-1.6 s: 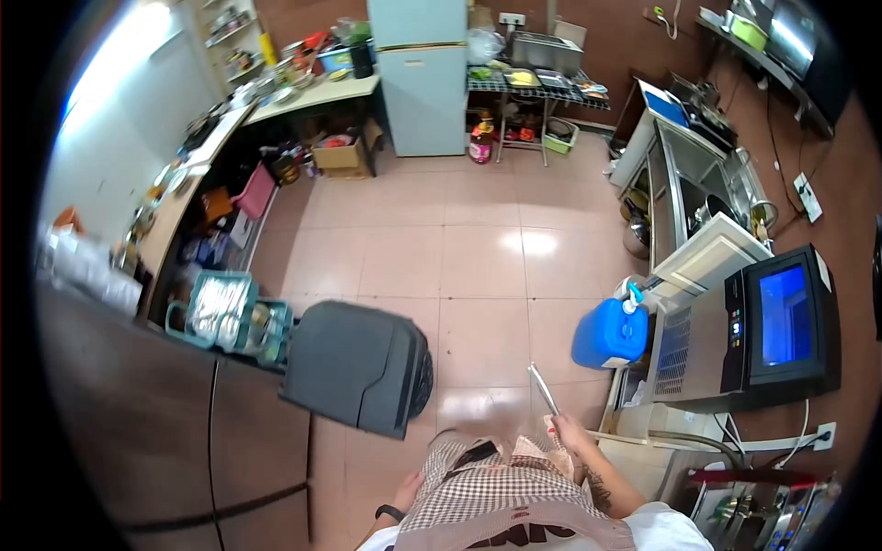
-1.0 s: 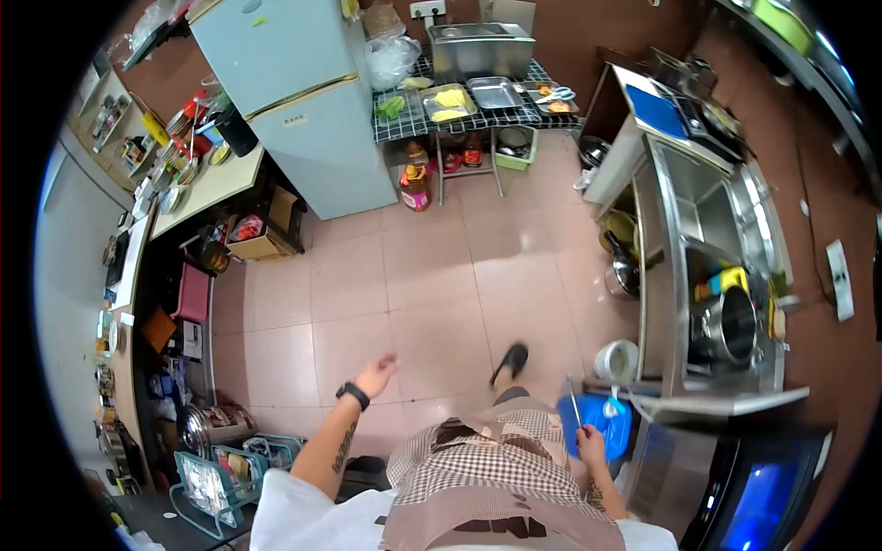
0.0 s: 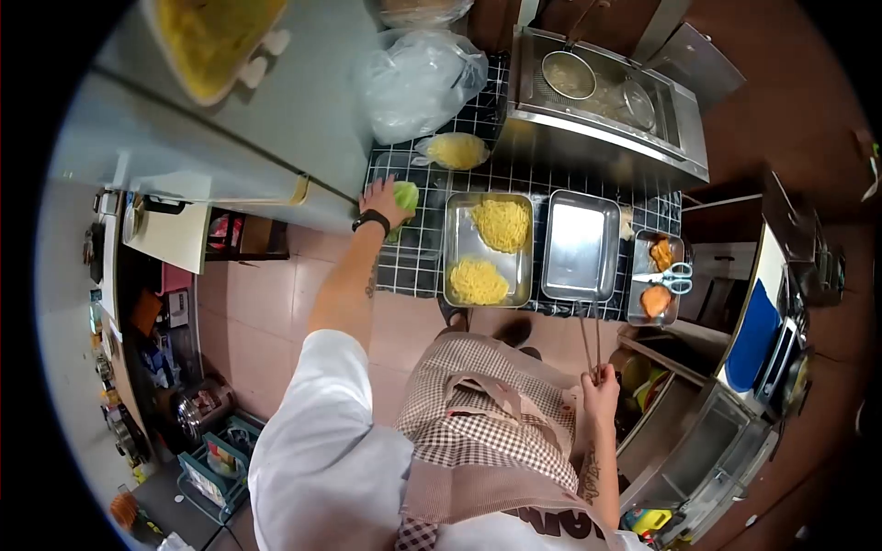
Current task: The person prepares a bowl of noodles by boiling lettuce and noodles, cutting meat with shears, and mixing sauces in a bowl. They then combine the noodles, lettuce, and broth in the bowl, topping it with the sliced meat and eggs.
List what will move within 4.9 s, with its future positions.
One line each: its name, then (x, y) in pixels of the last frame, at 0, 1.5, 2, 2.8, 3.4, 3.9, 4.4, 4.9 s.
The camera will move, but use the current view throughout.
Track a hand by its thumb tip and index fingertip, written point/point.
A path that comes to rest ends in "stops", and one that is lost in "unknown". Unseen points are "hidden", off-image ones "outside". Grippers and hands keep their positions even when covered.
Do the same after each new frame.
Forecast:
metal tongs: (591, 344) hidden (588, 277) stops
small clear plastic bag: (452, 150) (484, 212) (582, 218) (557, 198) (615, 201) (623, 108) (554, 226) hidden
portion of yellow noodles: (458, 150) (486, 211) (579, 215) (581, 201) (619, 200) (591, 78) (569, 78) (569, 78)
left hand: (410, 210)/(391, 173) (486, 203)/(481, 175) (594, 194)/(588, 190) (588, 148)/(582, 147) (617, 153)/(617, 151) (669, 156)/(665, 149) (537, 181)/(535, 181) (422, 53)/(423, 51)
right hand: (587, 373)/(596, 372) (517, 200)/(522, 196) (649, 229)/(647, 232) (629, 190)/(602, 175) (681, 189)/(643, 159) (624, 72)/(619, 81) (566, 195)/(555, 190) (559, 227)/(552, 211)

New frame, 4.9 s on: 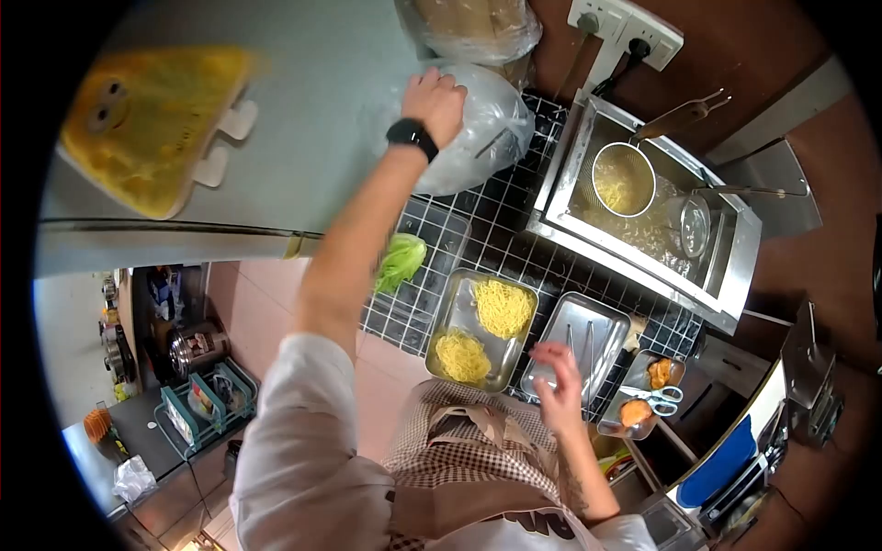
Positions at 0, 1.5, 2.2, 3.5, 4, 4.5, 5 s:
bunch of lettuce leaves: (400, 260) (447, 337) (502, 352) (561, 360) (575, 365) (552, 381) (743, 257)
single lettuce leaf: hidden hidden hidden (519, 401) (494, 365) (509, 372) (466, 367)
left hand: (452, 111)/(455, 108) (442, 383)/(429, 326) (484, 388)/(497, 342) (533, 441)/(529, 367) (492, 385)/(509, 350) (513, 430)/(524, 366) (469, 400)/(474, 362)
right hand: (534, 379)/(536, 356) (454, 362)/(465, 359) (528, 393)/(538, 371) (559, 387)/(565, 371) (569, 389)/(582, 367) (541, 409)/(562, 371) (727, 248)/(727, 238)

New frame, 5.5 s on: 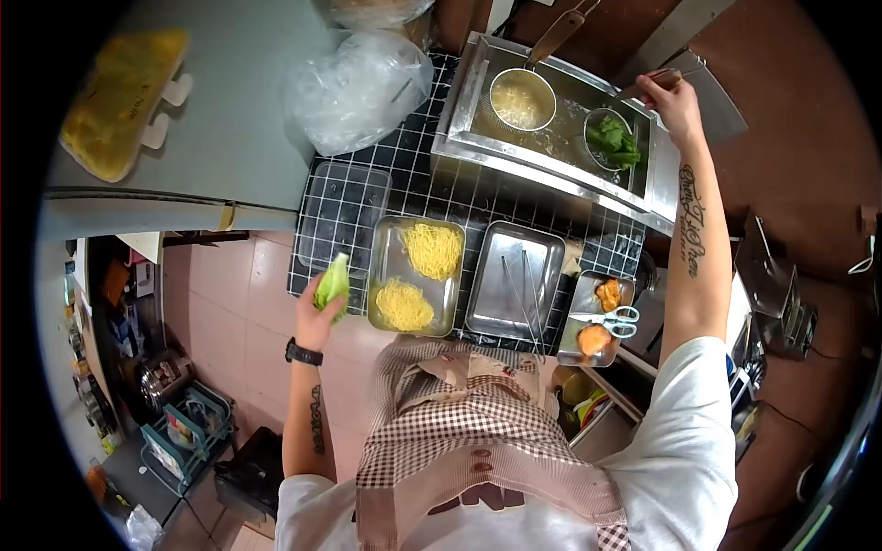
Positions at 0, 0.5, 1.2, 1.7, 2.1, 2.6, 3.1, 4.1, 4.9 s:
metal tongs: (518, 287) (518, 287) (601, 323) (624, 168) (622, 164) (622, 172) (637, 141) (632, 156) (613, 159)
bunch of lettuce leaves: (613, 141) (600, 160) (600, 160) (607, 162) (604, 158) (603, 156) (610, 155) (621, 160) (606, 162)
single lettuce leaf: (332, 285) (319, 222) (318, 209) stops
left hand: (340, 297)/(332, 274) (330, 234)/(307, 213) (331, 335)/(316, 320) (353, 373)/(340, 363) (367, 382)/(357, 375) (370, 369)/(363, 364) stops
right hand: (643, 78)/(644, 82) (655, 165)/(671, 158) (625, 328)/(628, 310) (646, 166)/(642, 165) (645, 155)/(643, 155) (642, 165)/(640, 167) (656, 149)/(653, 150) (658, 157)/(657, 159) (631, 159)/(630, 159)

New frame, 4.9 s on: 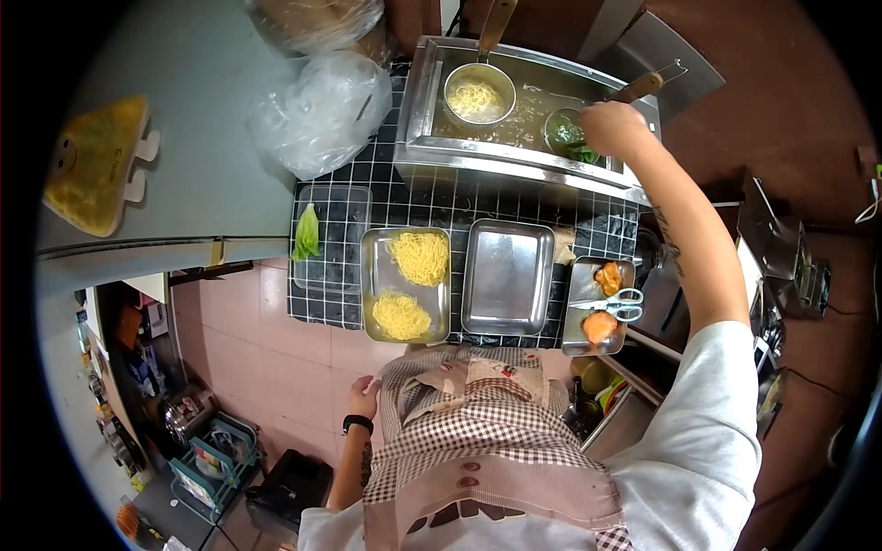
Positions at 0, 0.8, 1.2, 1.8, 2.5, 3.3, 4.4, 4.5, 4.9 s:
metal tongs: (582, 138) (618, 131) (612, 150) (618, 132) (629, 141) (653, 160) (452, 297) (455, 303) (453, 318)
bunch of lettuce leaves: (575, 142) (574, 133) (577, 133) (587, 144) (580, 136) (591, 135) (406, 287) (404, 290) (398, 284)
left hand: (377, 382)/(371, 378) (376, 378)/(371, 375) (377, 383)/(372, 379) (376, 380)/(371, 376) (374, 378)/(371, 375) (365, 377)/(361, 375) (363, 393)/(359, 390) (360, 388)/(356, 384) (351, 385)/(348, 382)
right hand: (601, 135)/(600, 135) (662, 136)/(661, 139) (647, 140)/(643, 140) (654, 131)/(649, 129) (659, 146)/(654, 145) (682, 172)/(680, 169) (484, 300)/(485, 297) (486, 307)/(487, 303) (472, 318)/(470, 312)

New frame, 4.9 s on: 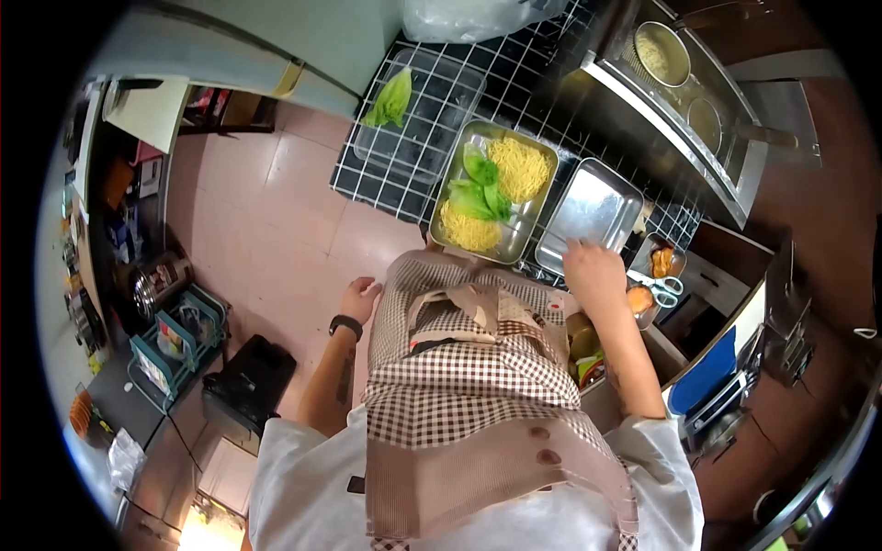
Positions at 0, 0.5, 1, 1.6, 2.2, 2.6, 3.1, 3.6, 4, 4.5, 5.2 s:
metal tongs: (554, 248) (570, 260) (685, 78) (797, 92) (702, 67) (738, 88) (636, 268) (627, 307) (617, 323) (626, 316) (625, 318)
portion of yellow noodles: (655, 56) (655, 56) (655, 56) (720, 56) (657, 54) stops
light blue kitchen shears: (659, 287) (659, 287) (659, 287) (659, 287) (659, 287) (659, 287) (659, 287) (662, 293) (657, 339) (646, 334) (635, 336)
left hand: (378, 286)/(372, 280) (375, 267)/(375, 261) (419, 301)/(420, 295) (427, 332)/(426, 330) (414, 322)/(412, 320) (412, 306)/(409, 304) (633, 285)/(634, 293) (617, 331)/(609, 331) (611, 341)/(597, 332) (616, 330)/(609, 325) (611, 332)/(609, 333)
right hand: (577, 256)/(575, 248) (572, 289)/(578, 276) (707, 94)/(703, 86) (826, 129)/(816, 115) (735, 74)/(731, 72) (776, 122)/(771, 117) (639, 320)/(639, 304) (672, 306)/(673, 302) (664, 355)/(661, 351) (652, 350)/(646, 351) (640, 350)/(630, 351)

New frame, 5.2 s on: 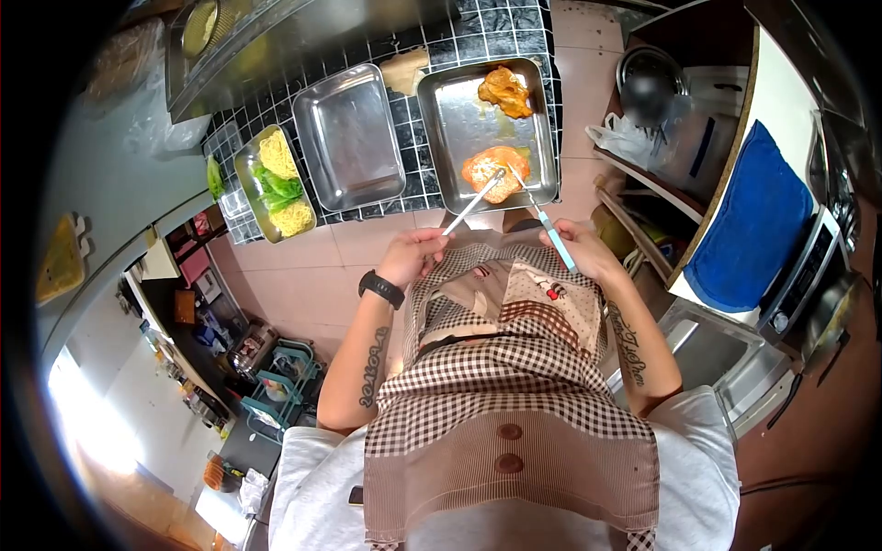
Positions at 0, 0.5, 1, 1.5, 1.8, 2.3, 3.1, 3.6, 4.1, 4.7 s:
light blue kitchen shears: (543, 219) (542, 220) (547, 220) (538, 228) (539, 227) (535, 219) (535, 235) (531, 231) (529, 219) (527, 216)
orange meat cutlet: (495, 174) (500, 178) (499, 176) (498, 172) (499, 168) (503, 176) (489, 168) (481, 160) (482, 160) (494, 168)
right hand: (540, 239)/(548, 244) (537, 233)/(545, 245) (542, 240)/(548, 254) (534, 249)/(539, 258) (536, 247)/(541, 259) (529, 233)/(534, 251) (531, 256)/(542, 268) (526, 249)/(538, 265) (526, 238)/(537, 253) (521, 229)/(530, 249)

